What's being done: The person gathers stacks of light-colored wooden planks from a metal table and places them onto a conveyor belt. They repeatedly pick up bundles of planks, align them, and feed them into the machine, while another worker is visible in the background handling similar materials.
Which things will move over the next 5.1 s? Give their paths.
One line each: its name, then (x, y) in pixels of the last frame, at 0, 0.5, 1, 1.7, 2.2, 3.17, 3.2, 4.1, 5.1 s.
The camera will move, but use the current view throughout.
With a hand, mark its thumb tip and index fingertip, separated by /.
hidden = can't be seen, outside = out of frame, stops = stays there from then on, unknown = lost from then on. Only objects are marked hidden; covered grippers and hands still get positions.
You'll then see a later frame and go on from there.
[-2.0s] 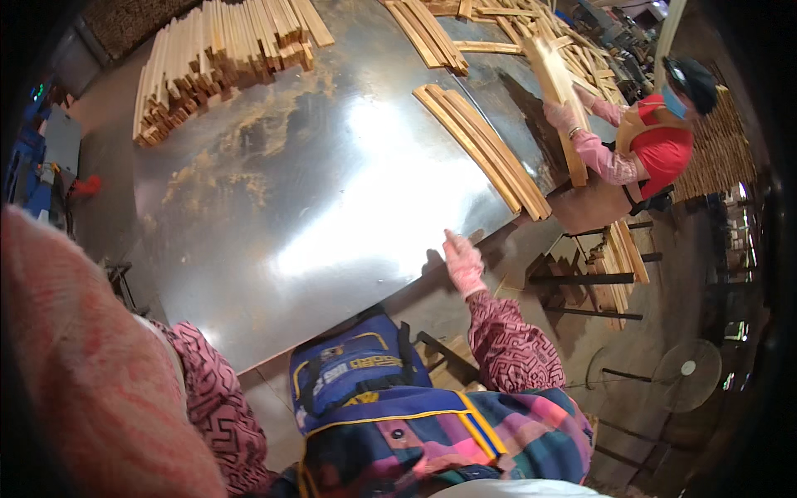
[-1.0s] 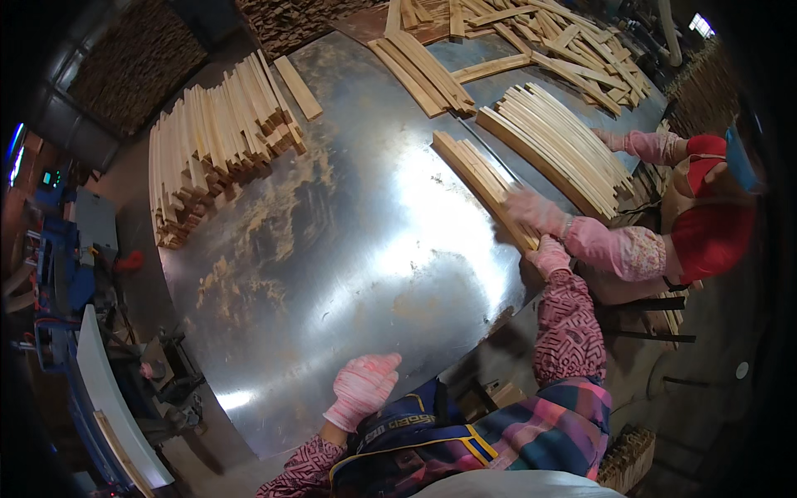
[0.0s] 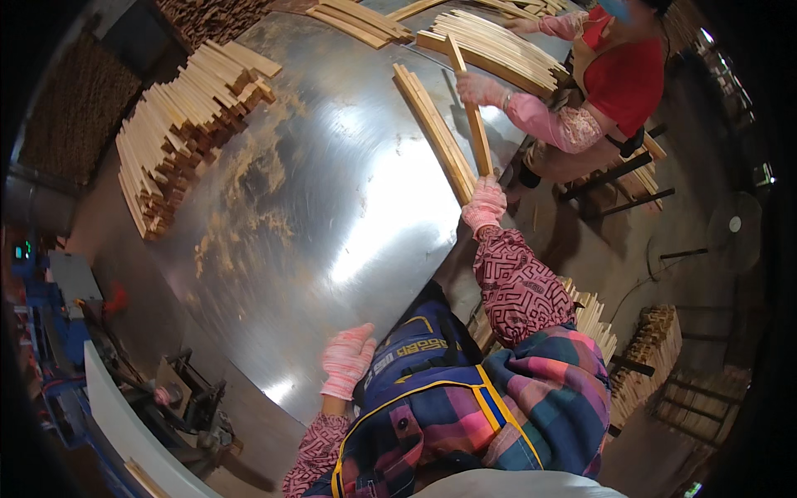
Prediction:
small bundle of wooden planks: (437, 133) (443, 119) (336, 170) (486, 333) (580, 385) (586, 362) (584, 361) hidden hidden
left hand: (373, 343)/(370, 327) (401, 288)/(396, 275) (385, 222)/(361, 186) (461, 312)/(458, 308) (503, 320)/(490, 317) (463, 349)/(454, 327) (459, 342)/(450, 319) (426, 227)/(409, 233) (419, 213)/(403, 217)
right hand: (469, 205)/(484, 184) (446, 172)/(460, 167) (389, 253)/(401, 220) (483, 339)/(493, 326) (565, 407)/(579, 405) (602, 318)/(617, 321) (602, 308)/(617, 309) (418, 54)/(424, 57) (550, 123)/(555, 123)

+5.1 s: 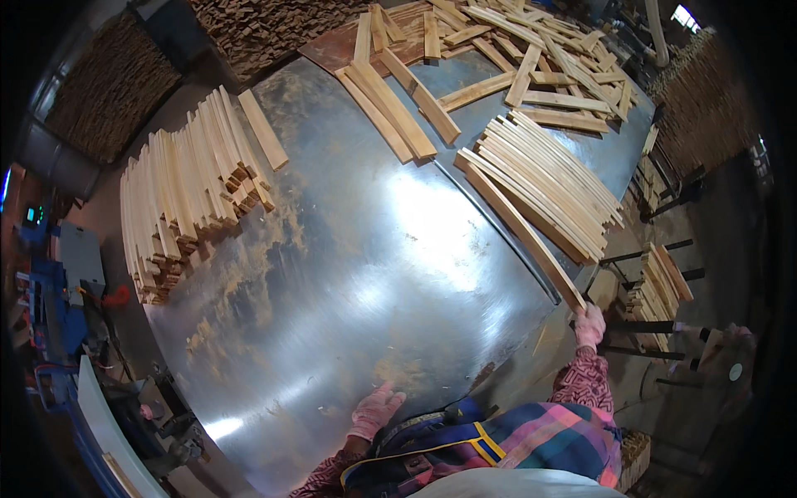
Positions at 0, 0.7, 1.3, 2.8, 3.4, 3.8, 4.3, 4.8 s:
single long wooden plank: (523, 233) (452, 190) (452, 190) (452, 190) (452, 190) hidden hidden hidden
single flat wooden plank: (420, 96) (413, 90) (383, 89) hidden hidden hidden hidden hidden
few flat wooden planks: (387, 112) (387, 112) (375, 106) (245, 137) hidden hidden hidden hidden
left hand: (403, 397)/(391, 385) (395, 379)/(387, 375) (394, 371)/(395, 366) (331, 317)/(318, 300) (410, 393)/(402, 377) (343, 473)/(339, 465) outside outside
right hand: (578, 304)/(585, 300) (458, 130)/(468, 128) (399, 159)/(413, 121) (298, 185)/(301, 170) (412, 407)/(403, 400) (347, 455)/(336, 440) outside outside

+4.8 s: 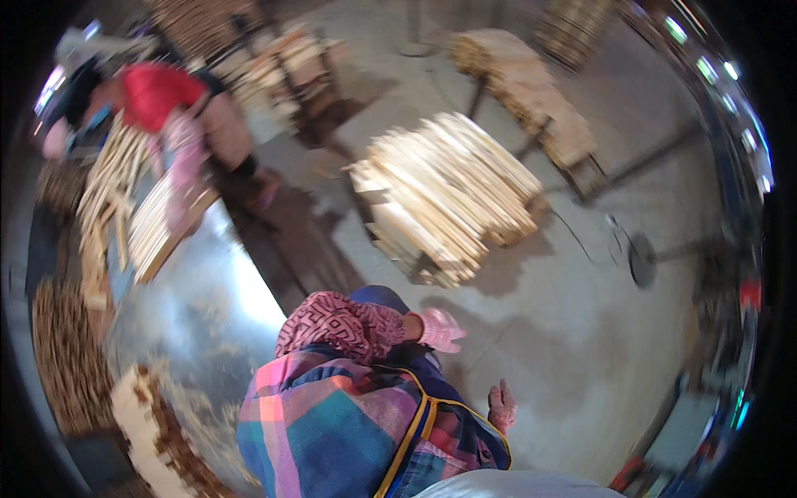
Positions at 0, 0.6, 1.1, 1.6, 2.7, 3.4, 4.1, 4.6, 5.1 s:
wide stack of aligned wooden planks: (168, 224) (168, 224) (168, 224) (161, 217) (223, 305) (245, 314) (240, 326) (191, 425) (253, 391)
left hand: (453, 350)/(454, 336) (348, 266)/(336, 257) (301, 321)/(297, 324) (262, 266)/(258, 274) (294, 335)/(295, 360) (291, 349)/(299, 361) (256, 365)/(266, 366) (229, 491)/(229, 490) (313, 432)/(298, 457)
right hand: (492, 389)/(502, 382) (418, 245)/(417, 232) (332, 247)/(327, 240) (218, 184)/(212, 178) (242, 248)/(249, 246) (206, 240)/(200, 239) (222, 284)/(231, 280) (128, 363)/(132, 367) (252, 321)/(232, 334)

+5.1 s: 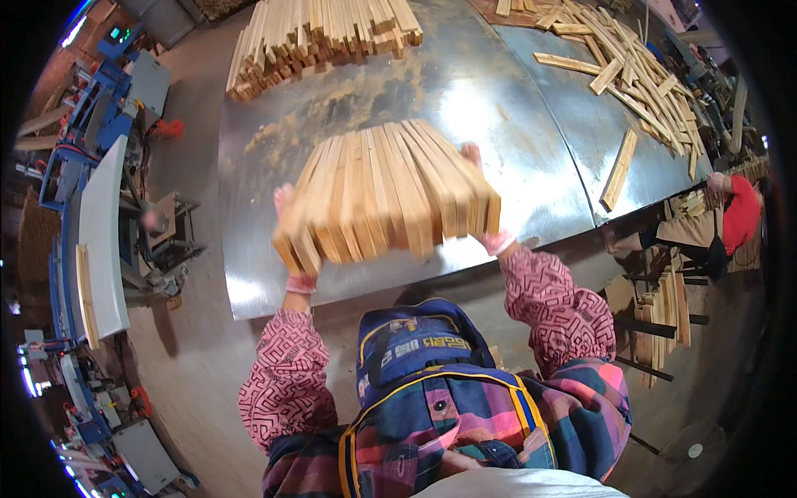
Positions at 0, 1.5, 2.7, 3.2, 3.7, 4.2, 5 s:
wide stack of aligned wooden planks: (384, 189) (385, 214) (384, 222) (384, 222) (384, 222) (393, 224) (183, 313)
loose wooden plank: hidden (349, 241) (438, 417) hidden hidden hidden hidden
left hand: (320, 228)/(296, 202) (331, 275)/(324, 266) (347, 273)/(337, 277) (347, 277)/(342, 276) (326, 241)/(321, 229) (354, 226)/(350, 225) (192, 364)/(172, 348)
right hand: (455, 210)/(452, 182) (339, 249)/(351, 242) (469, 407)/(482, 395) (463, 350)/(471, 338) (471, 233)/(482, 223) (447, 220)/(444, 220) (214, 280)/(219, 271)

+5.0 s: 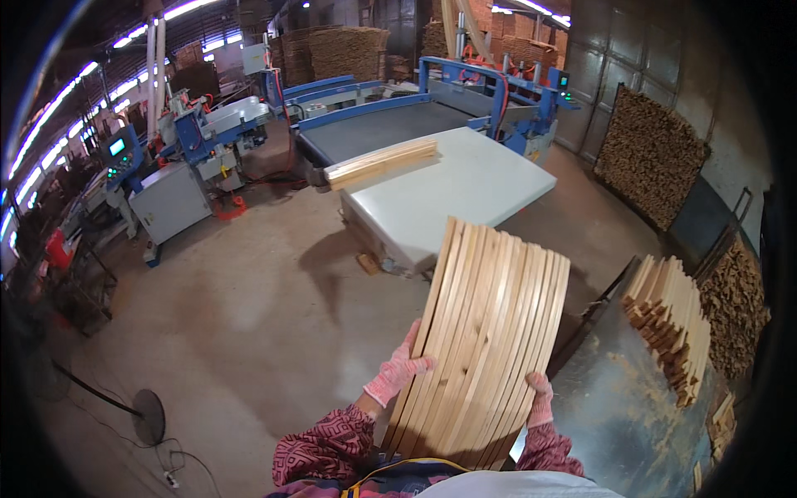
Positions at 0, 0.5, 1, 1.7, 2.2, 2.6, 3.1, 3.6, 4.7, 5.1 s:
wide stack of aligned wooden planks: (479, 342) (426, 241) (414, 192) (346, 133) (344, 127) (349, 129) (354, 133) (362, 132) stops
narrow stack of wooden planks: (381, 162) (381, 162) (389, 151) (332, 121) (330, 110) (335, 104) (343, 112) stops
left hand: (435, 362)/(419, 323) (387, 228)/(387, 218) (377, 160)/(369, 145) (310, 123)/(303, 127) (321, 109)/(315, 112) (334, 104)/(326, 109) (340, 110)/(337, 115) (346, 113)/(345, 107) (338, 115)/(335, 116) (347, 108)/(342, 111)
right hand: (535, 373)/(519, 359) (478, 241)/(467, 241) (454, 203)/(463, 213) (370, 134)/(377, 138) (359, 121)/(373, 135) (360, 113)/(376, 129) (366, 125)/(385, 132) (373, 111)/(393, 108) (365, 127)/(384, 124) (362, 129)/(379, 125)

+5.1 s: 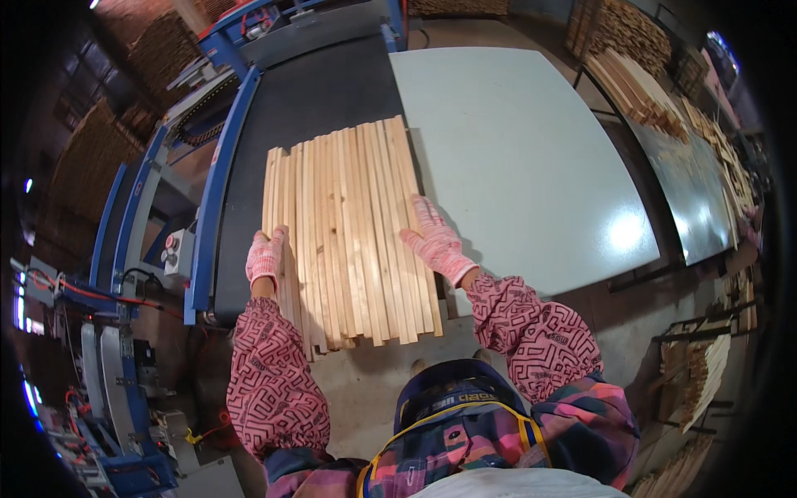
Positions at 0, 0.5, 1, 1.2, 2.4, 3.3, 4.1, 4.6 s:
wide stack of aligned wooden planks: (352, 234) (364, 235) (320, 218) (320, 218) (320, 218) hidden hidden hidden
broad layer of uneven wooden planks: hidden hidden (642, 86) (642, 86) (642, 86) (642, 86) (635, 93) (665, 133)
left hand: (281, 227)/(265, 241) (294, 225)/(267, 213) (516, 186)/(506, 146) (577, 213)/(570, 182) (586, 139)/(575, 118) (626, 77)/(617, 71) (629, 91)/(616, 89) (659, 123)/(651, 115)
right hand: (405, 233)/(416, 196) (403, 253)/(419, 213) (536, 347)/(529, 324) (601, 350)/(594, 336) (659, 236)/(654, 235) (673, 117)/(674, 117) (659, 99)/(663, 112) (686, 152)/(688, 168)

